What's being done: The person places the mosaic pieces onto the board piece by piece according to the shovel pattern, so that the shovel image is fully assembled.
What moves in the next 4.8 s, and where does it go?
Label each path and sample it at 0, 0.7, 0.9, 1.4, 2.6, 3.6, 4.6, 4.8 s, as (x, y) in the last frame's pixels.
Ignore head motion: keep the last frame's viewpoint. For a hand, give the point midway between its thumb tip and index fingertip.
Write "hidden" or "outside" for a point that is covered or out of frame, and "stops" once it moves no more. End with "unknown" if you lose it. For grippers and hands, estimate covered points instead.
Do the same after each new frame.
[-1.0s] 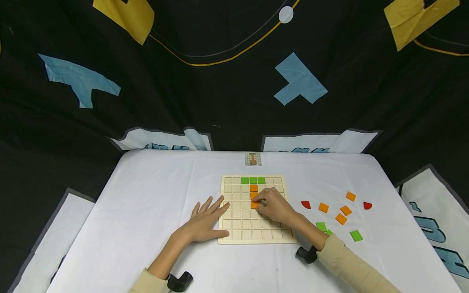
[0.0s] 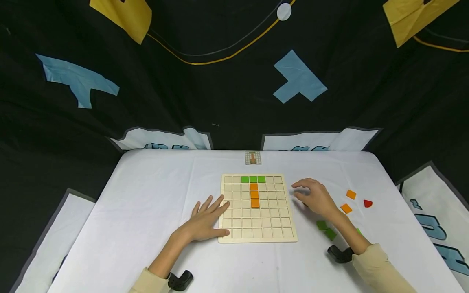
orange square tile: (351, 195) (351, 195) (351, 194) (352, 194) (298, 192) (261, 211) (256, 212) (256, 212)
right hand: (287, 190) (330, 188) (338, 189) (343, 192) (289, 192) (252, 211) (247, 213) (247, 213)

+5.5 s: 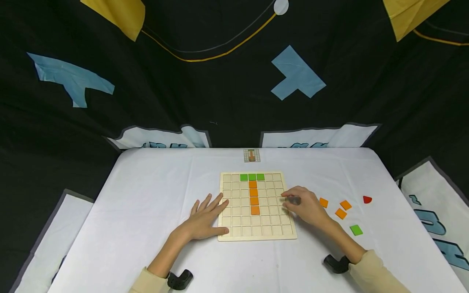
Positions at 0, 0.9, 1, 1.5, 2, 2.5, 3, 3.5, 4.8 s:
orange square tile: (324, 203) (324, 201) (324, 201) (319, 200) (294, 202) (271, 208) (266, 210) stops
right hand: (276, 200) (316, 199) (316, 200) (311, 200) (285, 201) (263, 208) (256, 210) (255, 210) (317, 196)

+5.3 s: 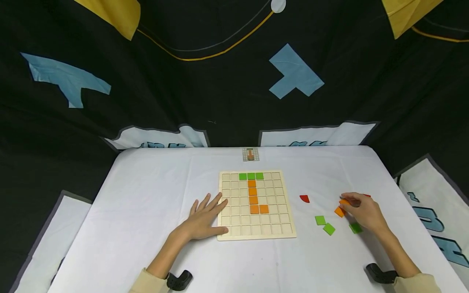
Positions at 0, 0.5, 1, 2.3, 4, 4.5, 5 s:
orange square tile: (344, 203) (345, 203) (344, 202) (268, 201) (245, 209) stops
right hand: (334, 201) (337, 204) (337, 202) (261, 200) (238, 209) (244, 206) (283, 195)

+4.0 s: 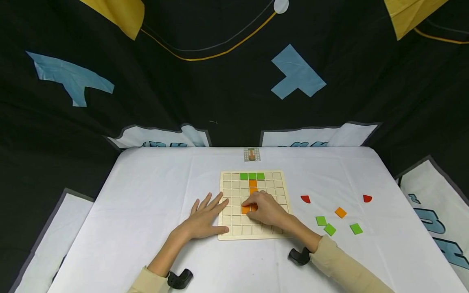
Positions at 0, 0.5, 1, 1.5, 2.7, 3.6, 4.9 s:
orange square tile: (341, 212) (341, 212) (341, 212) (341, 212) (337, 208) (283, 210) (256, 218)
right hand: (239, 209) (245, 206) (284, 195) (325, 200) (328, 207) (274, 210) (248, 218)

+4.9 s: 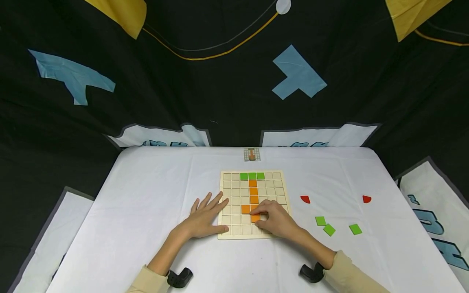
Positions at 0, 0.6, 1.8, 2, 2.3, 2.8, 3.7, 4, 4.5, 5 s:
green square tile: (320, 221) (320, 221) (320, 221) (320, 221) (320, 221) (320, 221) (320, 221) (320, 222) (317, 219) (294, 213)
right hand: (248, 218) (247, 220) (248, 218) (248, 218) (250, 218) (266, 215) (316, 222) (316, 222) (311, 219) (288, 214)

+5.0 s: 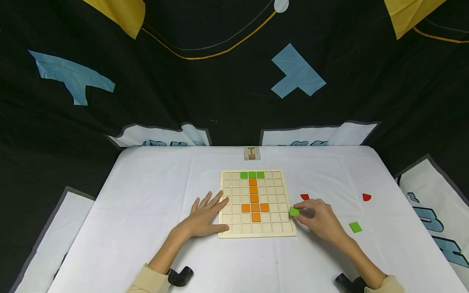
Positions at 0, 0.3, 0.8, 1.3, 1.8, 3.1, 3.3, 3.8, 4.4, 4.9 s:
green square tile: (294, 212) (277, 211) (258, 217) (252, 218) (246, 218) stops
green square tile: (331, 228) (331, 228) (331, 228) (331, 228) (331, 228) (331, 228) (331, 228) (331, 228) (332, 227) (313, 222)
right hand: (288, 212) (271, 211) (252, 217) (246, 219) (241, 218) (261, 208) (278, 205) (317, 215) (325, 227) (307, 221)

